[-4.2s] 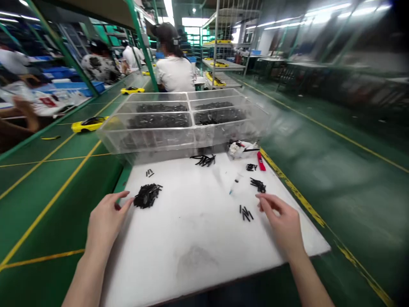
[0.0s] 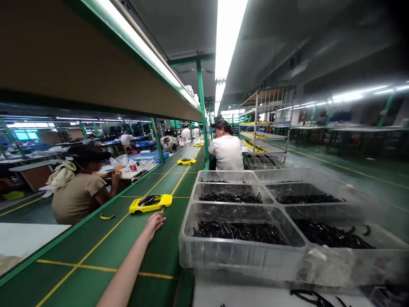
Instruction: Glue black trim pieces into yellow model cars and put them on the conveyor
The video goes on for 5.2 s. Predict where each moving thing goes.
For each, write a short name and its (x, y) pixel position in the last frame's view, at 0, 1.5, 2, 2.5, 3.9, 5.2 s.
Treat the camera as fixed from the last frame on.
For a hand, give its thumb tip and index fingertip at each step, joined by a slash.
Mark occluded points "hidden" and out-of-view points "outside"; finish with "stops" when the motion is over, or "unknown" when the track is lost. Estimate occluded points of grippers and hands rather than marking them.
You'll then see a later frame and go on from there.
yellow model car: (151, 203) hidden outside hidden hidden hidden

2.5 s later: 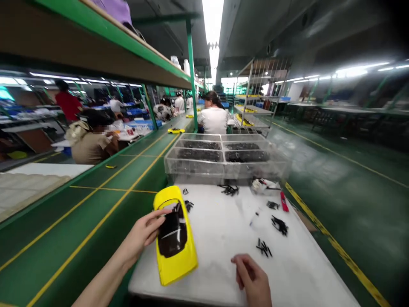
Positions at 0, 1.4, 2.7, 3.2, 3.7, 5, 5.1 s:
yellow model car: (174, 233) (211, 241) stops
translucent white glue bottle: (240, 205) (240, 205) (241, 215) (240, 215) (240, 217) (207, 215) (206, 217)
left hand: (166, 218)/(170, 215) (185, 230)/(183, 217) (208, 285)/(200, 242) (209, 287)/(200, 242) (209, 285)/(201, 241) (212, 285)/(201, 246) (211, 283)/(201, 247)

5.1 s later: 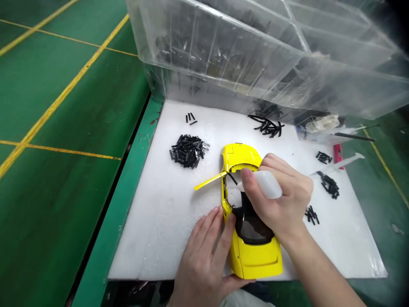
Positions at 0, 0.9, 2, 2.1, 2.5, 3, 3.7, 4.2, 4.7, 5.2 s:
translucent white glue bottle: (263, 184) (263, 193) (287, 145) stops
short black trim piece: hidden hidden hidden hidden hidden (332, 222) (369, 292) (290, 247) (270, 255) (268, 253)
left hand: (249, 265)/(231, 218) (246, 257)/(231, 219) (248, 265)/(235, 217) (248, 264)/(236, 217) (242, 256)/(239, 217) (255, 262)/(259, 246) (369, 303)/outside (282, 248)/(285, 267) (248, 233)/(250, 250) (256, 255)/(260, 272)
right hand: (242, 168)/(261, 198) (239, 180)/(261, 207) (280, 148)/(282, 148) (281, 149)/(284, 145) (331, 199)/(326, 201) (337, 214)/(327, 222) (387, 298)/(370, 290) (300, 243)/(303, 254) (277, 255)/(278, 260) (279, 245)/(273, 255)

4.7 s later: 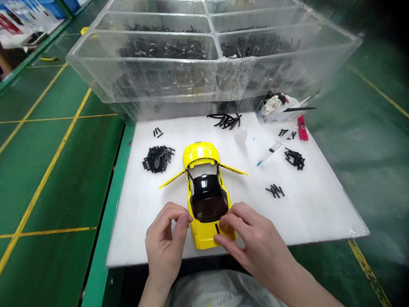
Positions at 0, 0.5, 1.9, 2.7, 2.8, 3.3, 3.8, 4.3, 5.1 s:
short black trim piece: (217, 229) (216, 227) (232, 182) (222, 178) (222, 179) (221, 179) (221, 179) (221, 177) (243, 198)
left hand: (185, 213)/(191, 225) (196, 228)/(200, 240) (176, 206)/(181, 212) (176, 198)/(175, 187) (176, 198)/(176, 187) (177, 197)/(179, 187) (177, 197)/(179, 187) stops
right hand: (223, 228)/(223, 232) (223, 220)/(221, 228) (235, 184)/(232, 183) (224, 179)/(221, 177) (223, 179)/(220, 179) (222, 179)/(217, 178) (222, 180)/(217, 177) (222, 179)/(217, 174) (246, 194)/(245, 197)

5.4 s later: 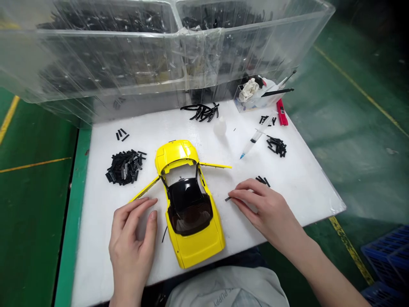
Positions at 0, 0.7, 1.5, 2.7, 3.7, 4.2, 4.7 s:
short black trim piece: (228, 199) (224, 195) (201, 184) (200, 181) hidden hidden hidden
left hand: (153, 212)/(155, 202) (152, 213)/(155, 203) (152, 213)/(156, 203) (153, 212)/(156, 202) (197, 175)/(205, 170) (209, 175)/(215, 167) (116, 155)/(122, 158)
right hand: (235, 197)/(229, 197) (225, 196)/(219, 198) (203, 184)/(200, 187) (202, 182)/(197, 181) (210, 188)/(201, 189) (215, 187)/(203, 186) (214, 189)/(211, 194)

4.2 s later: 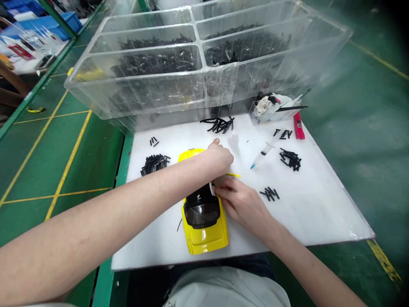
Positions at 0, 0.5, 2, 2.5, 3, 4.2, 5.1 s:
short black trim piece: hidden hidden (197, 234) (166, 214) (184, 194) hidden hidden
left hand: (221, 181)/(227, 174) (152, 158)/(155, 160) (194, 242)/(196, 247) (165, 215)/(168, 216) (183, 195)/(185, 194) (184, 196)/(181, 193) (176, 217)/(183, 205)
right hand: (225, 191)/(215, 189) (223, 192)/(221, 197) (194, 241)/(199, 231) (192, 224)/(185, 221) (214, 211)/(204, 210) (188, 188)/(177, 188) (256, 149)/(264, 143)

